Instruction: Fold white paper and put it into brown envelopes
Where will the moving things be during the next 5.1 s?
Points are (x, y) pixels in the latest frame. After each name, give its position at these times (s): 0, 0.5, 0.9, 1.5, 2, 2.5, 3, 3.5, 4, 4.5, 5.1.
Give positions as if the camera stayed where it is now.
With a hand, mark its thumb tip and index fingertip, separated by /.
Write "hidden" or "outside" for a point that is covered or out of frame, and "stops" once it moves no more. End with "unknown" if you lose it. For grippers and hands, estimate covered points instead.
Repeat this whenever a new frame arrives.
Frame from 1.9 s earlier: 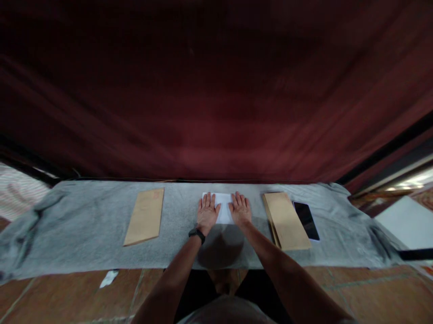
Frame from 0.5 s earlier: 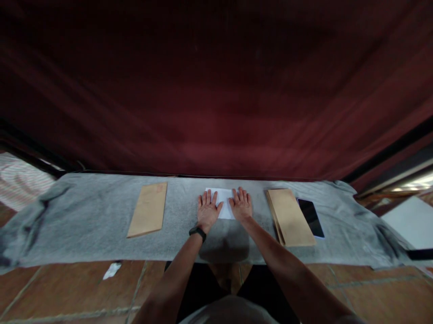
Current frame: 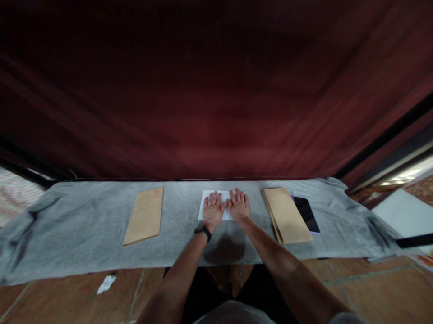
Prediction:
left hand: (224, 203)/(221, 195) (228, 204)/(228, 196) (223, 204)/(220, 194) (220, 205)/(220, 194) (223, 204)/(221, 194) (210, 203)/(207, 194) (231, 231)/(231, 216) (231, 233)/(230, 217) (233, 233)/(231, 217) (233, 232)/(231, 217) (220, 230)/(217, 214)
right hand: (230, 201)/(232, 191) (231, 201)/(233, 192) (230, 201)/(234, 191) (223, 205)/(223, 196) (231, 201)/(232, 192) (231, 201)/(232, 192) (231, 201)/(232, 192) (228, 208)/(228, 199) (233, 209)/(232, 199) (244, 207)/(248, 197) (228, 225)/(229, 211)

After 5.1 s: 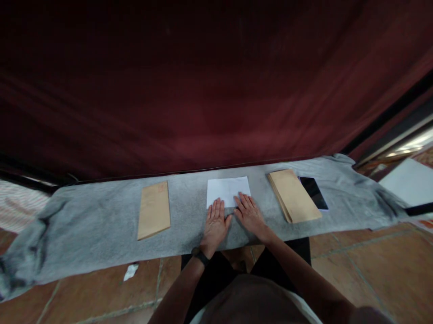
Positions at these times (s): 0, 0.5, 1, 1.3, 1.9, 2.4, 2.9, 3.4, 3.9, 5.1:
folded white paper: (229, 192) (229, 192) (229, 192) (229, 192) (229, 192) (228, 190) (233, 180) (233, 204) stops
left hand: (229, 217)/(224, 202) (241, 197)/(239, 189) (238, 187)/(234, 178) (233, 197)/(231, 186) (215, 202)/(210, 192) (216, 198)/(212, 195) (213, 196)/(210, 189) (215, 212)/(211, 195) (213, 205)/(213, 197) (233, 201)/(231, 191)
right hand: (236, 210)/(235, 198) (236, 210)/(235, 198) (235, 210)/(235, 198) (235, 210)/(235, 198) (235, 210)/(235, 197) (236, 211)/(235, 198) (244, 191)/(234, 185) (241, 221)/(233, 226) (237, 217)/(234, 204) (236, 216)/(234, 204)

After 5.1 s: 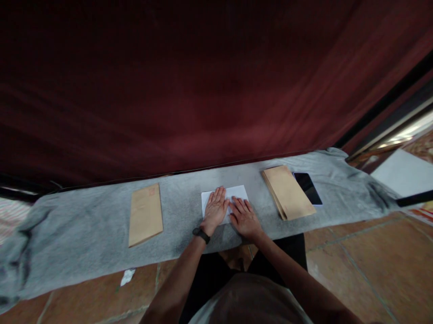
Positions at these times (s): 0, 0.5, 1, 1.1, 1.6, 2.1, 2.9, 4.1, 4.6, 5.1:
left hand: (227, 201)/(225, 190) (229, 217)/(230, 204) (235, 240)/(234, 224) (235, 240)/(233, 225) (234, 240)/(234, 223) (233, 240)/(233, 225) (232, 209)/(230, 195) (218, 203)/(206, 193) (224, 213)/(223, 200) (223, 214)/(223, 201)
right hand: (231, 216)/(229, 204) (234, 214)/(231, 202) (234, 215)/(229, 205) (231, 219)/(225, 211) (223, 202)/(220, 195) (231, 229)/(226, 216) (233, 232)/(228, 220) (233, 233)/(226, 221) (232, 219)/(228, 210) (222, 206)/(220, 196)

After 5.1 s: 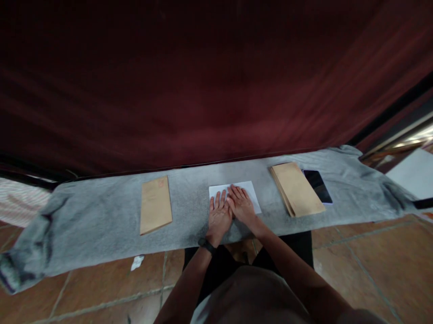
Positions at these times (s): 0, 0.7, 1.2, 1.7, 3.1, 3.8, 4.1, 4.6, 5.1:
left hand: (230, 208)/(230, 195) (236, 200)/(234, 188) (226, 199)/(218, 187) (224, 200)/(219, 188) (232, 200)/(230, 189) (240, 224)/(237, 208) stops
right hand: (229, 200)/(227, 190) (243, 197)/(243, 186) (243, 197)/(243, 185) (227, 200)/(225, 191) (239, 198)/(239, 187) (240, 198)/(239, 187) (249, 199)/(249, 187) (236, 211)/(232, 200) (242, 208)/(239, 195)

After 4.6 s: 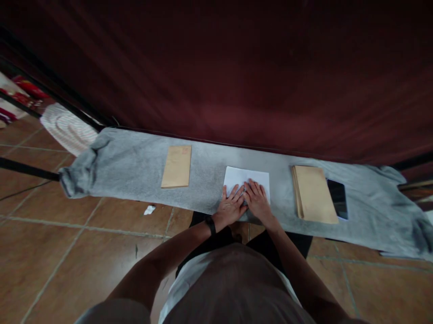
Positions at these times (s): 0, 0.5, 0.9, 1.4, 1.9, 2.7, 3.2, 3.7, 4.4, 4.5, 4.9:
right hand: (246, 195)/(244, 184) (253, 194)/(253, 182) (252, 193)/(253, 182) (251, 192)/(252, 182) (251, 192)/(252, 182) (251, 192)/(252, 181) (244, 195)/(240, 185) (245, 181)/(243, 173) (247, 204)/(244, 194) stops

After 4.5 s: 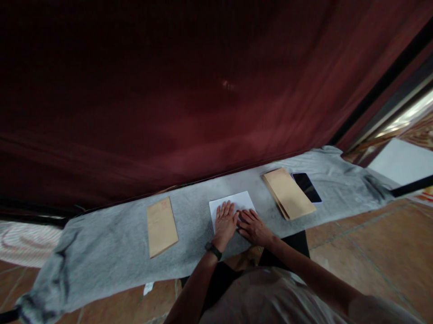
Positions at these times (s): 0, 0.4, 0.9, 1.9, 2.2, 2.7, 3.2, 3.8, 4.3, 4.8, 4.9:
left hand: (236, 214)/(235, 205) (227, 212)/(224, 201) (224, 214)/(219, 202) (226, 215)/(219, 203) (226, 215)/(219, 203) (236, 221)/(233, 208) (229, 225)/(224, 212) (244, 240)/(241, 225) stops
right hand: (240, 232)/(235, 222) (241, 231)/(234, 222) (234, 214)/(231, 204) (231, 211)/(228, 202) (236, 209)/(235, 198) (237, 209)/(235, 198) (237, 209)/(235, 198) (237, 209)/(235, 198) (233, 214)/(229, 207) (235, 215)/(230, 205) (239, 219)/(233, 209)

